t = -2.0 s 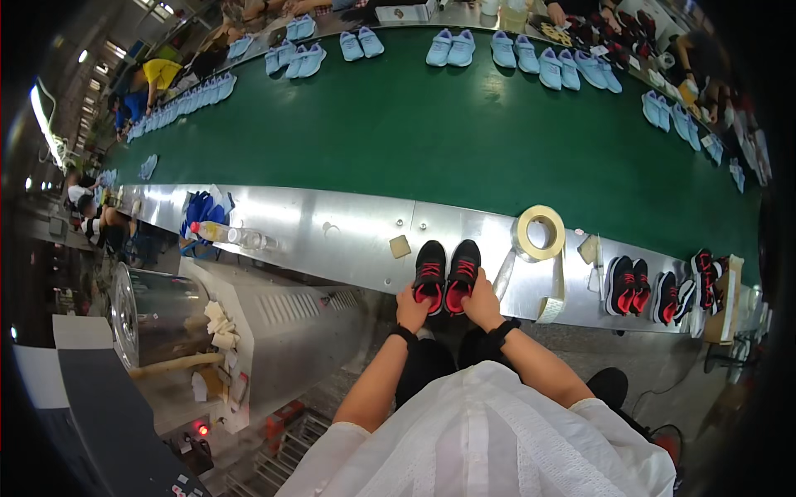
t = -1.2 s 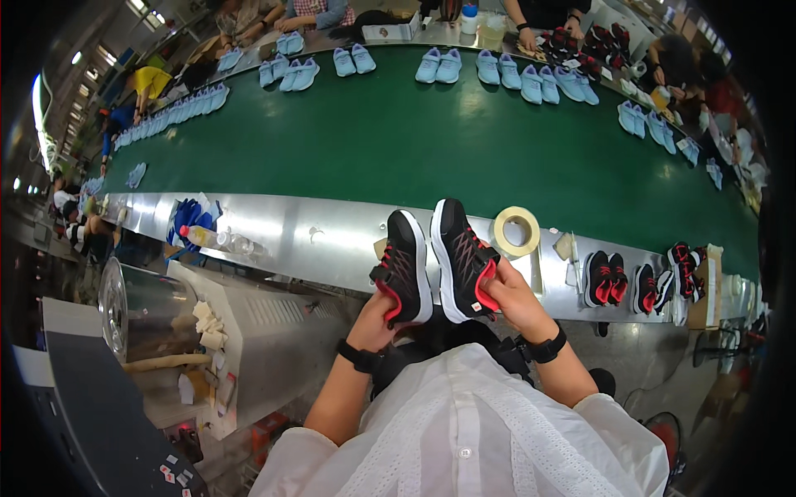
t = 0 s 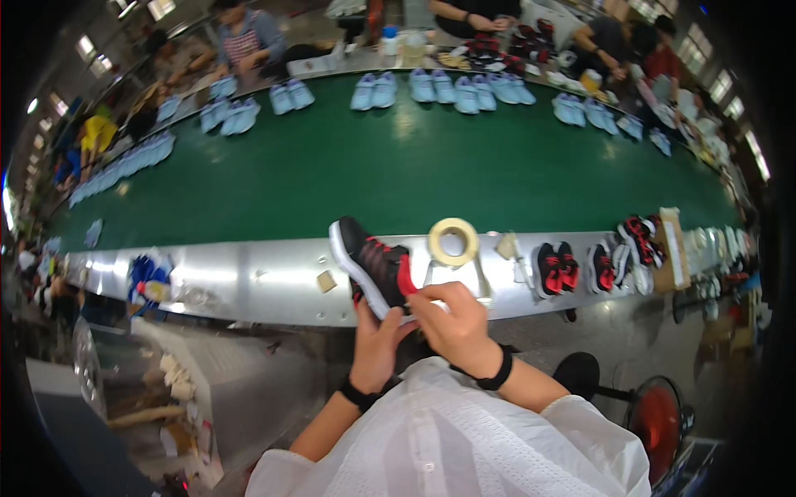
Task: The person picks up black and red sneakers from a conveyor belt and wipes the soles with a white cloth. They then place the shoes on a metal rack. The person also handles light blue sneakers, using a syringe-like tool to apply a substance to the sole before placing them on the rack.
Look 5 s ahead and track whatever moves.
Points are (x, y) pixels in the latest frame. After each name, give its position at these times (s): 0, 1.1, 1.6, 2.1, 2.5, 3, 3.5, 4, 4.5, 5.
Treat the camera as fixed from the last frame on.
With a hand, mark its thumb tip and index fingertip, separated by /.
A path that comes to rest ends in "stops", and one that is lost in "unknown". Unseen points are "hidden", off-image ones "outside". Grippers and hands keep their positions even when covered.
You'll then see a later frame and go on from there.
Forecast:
black and red sneaker: (373, 267) (357, 327) (387, 338) (380, 352) (324, 417) (262, 486) (232, 470) (237, 476) (247, 476) (236, 473)
slim white hand tool: (429, 273) (429, 273) (429, 273) (429, 273) (429, 273) (428, 287) (446, 289) (261, 465) (277, 464) (405, 353)
left hand: (397, 308)/(389, 289) (336, 351)/(334, 338) (351, 347)/(362, 334) (332, 405)/(345, 385) (303, 421)/(303, 406) outside outside/(197, 489) outside outside/(204, 473) (195, 494)/(181, 467)
right hand: (422, 309)/(417, 297) (480, 236)/(478, 236) (447, 261)/(449, 238) (403, 380)/(397, 325) (368, 434)/(333, 397) (422, 274)/(432, 255) (435, 268)/(434, 259) (274, 471)/(243, 449) (289, 477)/(271, 459) (373, 337)/(380, 346)

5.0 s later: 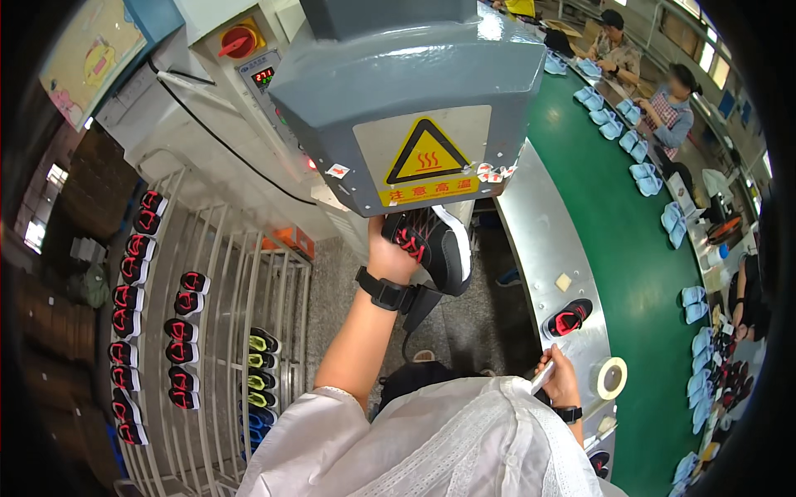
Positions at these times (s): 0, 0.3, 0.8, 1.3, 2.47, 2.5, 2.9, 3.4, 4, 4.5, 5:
black and red sneaker: (432, 246) (431, 244) (432, 244) (430, 243) (488, 343) (489, 343) (489, 342) (485, 338) (595, 333) (578, 340) (574, 336)
slim white hand tool: (544, 374) (535, 375) (532, 373) (530, 373) (526, 320) (527, 320) (517, 326) (517, 319) (588, 377) (563, 360) (571, 379)
left hand: (377, 193)/(412, 179) (378, 190)/(417, 174) (375, 192)/(414, 176) (376, 188)/(413, 177) (486, 330)/(498, 289) (486, 329)/(499, 289) (496, 332)/(493, 294) (470, 311)/(494, 293) (565, 366)/(590, 336) (542, 355)/(565, 346) (560, 347)/(557, 345)
right hand: (556, 344)/(546, 352) (544, 348)/(537, 356) (539, 348)/(532, 354) (540, 344)/(530, 352) (521, 331)/(533, 332) (521, 331)/(533, 332) (511, 331)/(531, 332) (514, 326)/(526, 331) (609, 334)/(605, 337) (554, 362)/(564, 351) (578, 358)/(581, 346)

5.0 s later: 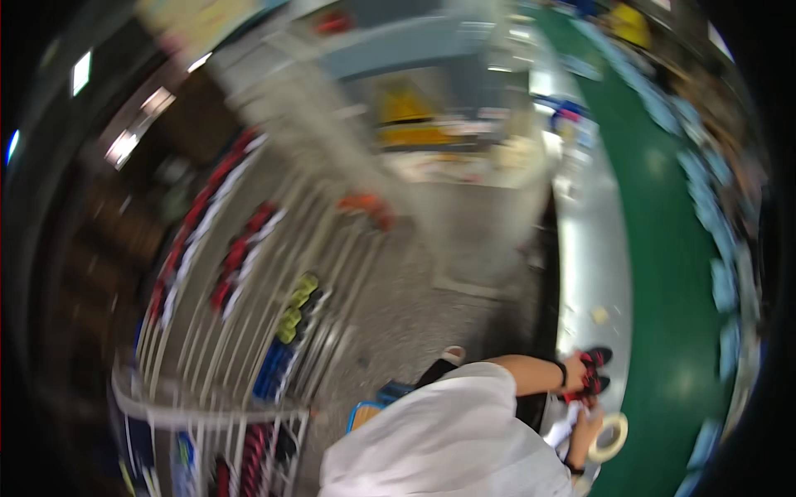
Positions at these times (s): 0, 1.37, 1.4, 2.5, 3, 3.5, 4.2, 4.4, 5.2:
slim white hand tool: (562, 426) (436, 316) (448, 321) outside outside outside outside outside hidden
left hand: (571, 391)/(570, 388) (320, 255)/(317, 240) (342, 252)/(341, 234) (581, 475)/(591, 460) unknown
right hand: (580, 409)/(589, 399) (430, 329)/(442, 317) (438, 330)/(450, 319) outside outside outside outside outside outside

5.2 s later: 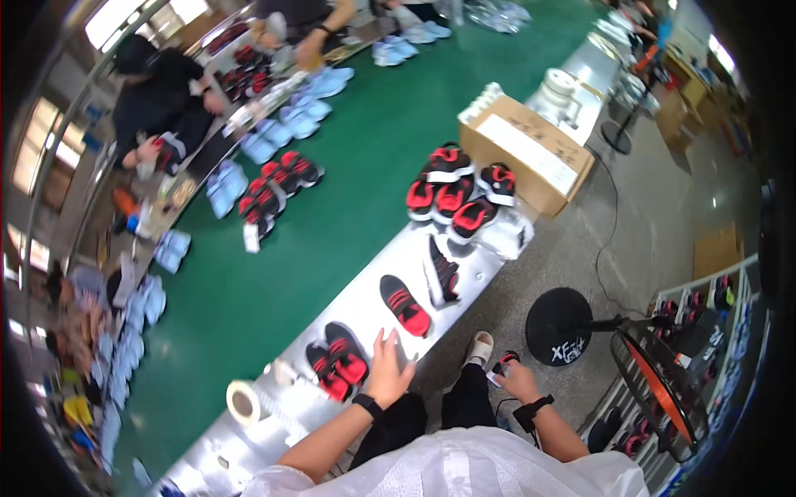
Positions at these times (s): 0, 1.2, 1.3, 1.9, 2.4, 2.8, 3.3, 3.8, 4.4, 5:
black and red sneaker: (504, 368) (501, 300) (506, 297) (525, 267) (542, 285) (551, 283) (510, 232) (505, 251) (237, 429) (228, 443)
black and red sneaker: (442, 270) (432, 264) (431, 274) (419, 282) (414, 299) stops
pair of black and red sneakers: (473, 173) (473, 173) (473, 173) (473, 173) (478, 176) (481, 183) (413, 183) (226, 470) (214, 479) (220, 476)
black and red sneaker: (473, 219) (473, 219) (473, 219) (473, 219) (473, 219) (473, 219) (473, 219) (469, 233) (230, 453) (228, 467)
left hand: (413, 364)/(393, 332) (448, 302)/(447, 294) (441, 307)/(438, 298) (443, 305)/(436, 286) (442, 190)/(459, 174) (494, 215)/(487, 197) (418, 221)/(400, 207) (252, 483)/(243, 483) (237, 486)/(226, 486) (245, 496)/(224, 491)
right hand: (495, 380)/(505, 366) (516, 326)/(516, 310) (518, 323)/(519, 308) (526, 294)/(533, 279) (542, 305)/(549, 292) (550, 306)/(559, 294) (499, 266)/(502, 253) (470, 259)/(465, 245) (253, 468)/(236, 465) (251, 472)/(237, 464)

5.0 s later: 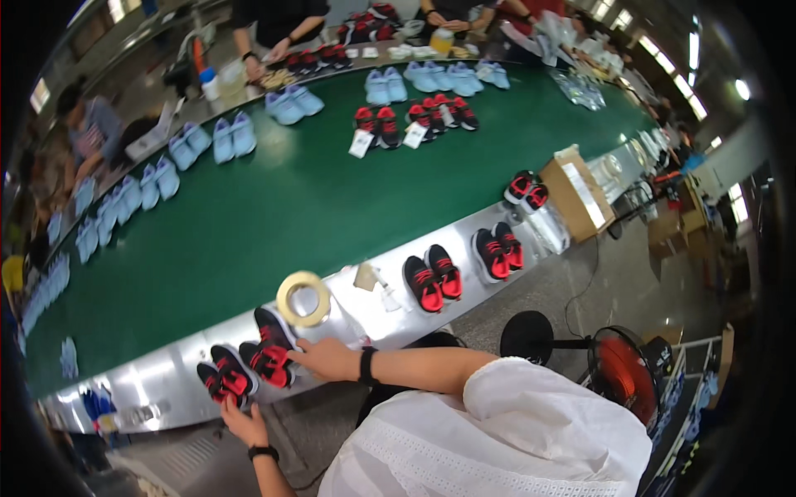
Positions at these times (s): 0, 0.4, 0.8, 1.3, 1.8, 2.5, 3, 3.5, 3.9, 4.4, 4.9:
slim white hand tool: hidden hidden hidden (340, 345) hidden hidden hidden (338, 256) (335, 257) (320, 217) (256, 437)
black and red sneaker: (519, 188) (513, 189) (511, 194) (410, 214) (296, 491) (248, 478) (230, 448) (206, 443) (218, 440) (220, 496) outside
black and red sneaker: (535, 198) (532, 200) (527, 189) (430, 210) (258, 435) (230, 372) stops
left hand: (252, 409)/(228, 397) (277, 387)/(255, 379) (337, 382)/(312, 381) (364, 373)/(357, 359) outside/(275, 494) outside/(214, 482) (203, 453)/(197, 433) (179, 446)/(187, 427) (185, 446)/(190, 430) outside outside
right hand: (312, 368)/(296, 356) (509, 221)/(512, 198) (508, 205)/(511, 194) (447, 257)/(437, 238) (299, 448)/(267, 455) (215, 413)/(210, 411) (184, 428)/(176, 428) (329, 269)/(336, 268) (338, 269)/(338, 257) (315, 227)/(320, 214) (213, 428)/(229, 431)

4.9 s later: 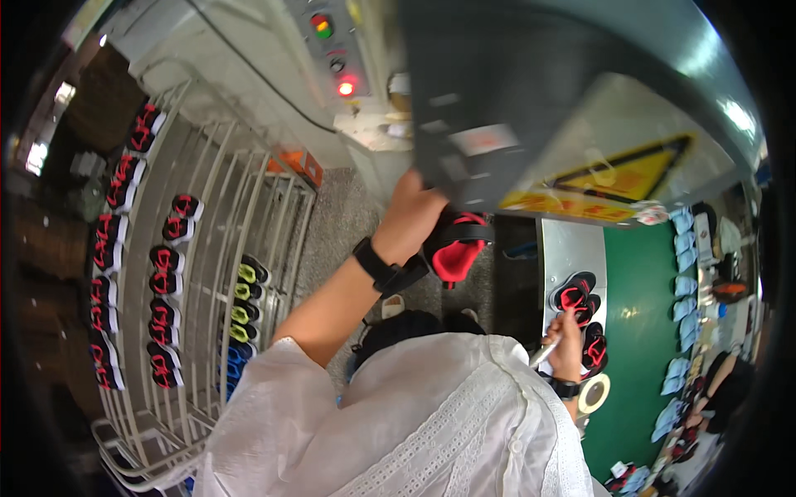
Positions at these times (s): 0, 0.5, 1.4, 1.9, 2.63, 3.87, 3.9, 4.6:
slim white hand tool: (546, 350) (536, 336) (514, 307) (509, 297) (512, 304) (531, 298) (534, 298) (502, 312)
black and red sneaker: (455, 242) (481, 199) (458, 243) (429, 240) (449, 240) (446, 300) (445, 308) (435, 339)
left hand: (460, 178)/(459, 166) (480, 162)/(479, 152) (442, 174)/(445, 158) (403, 149)/(433, 158) (431, 159)/(443, 158) (464, 263)/(480, 244) (464, 278)/(483, 264) (475, 309)/(477, 302)
right hand: (572, 309)/(561, 322) (529, 293)/(516, 308) (520, 287)/(512, 299) (509, 277)/(500, 292) (513, 287)/(503, 302) (530, 309)/(527, 305) (533, 311)/(529, 302) (506, 322)/(515, 325)

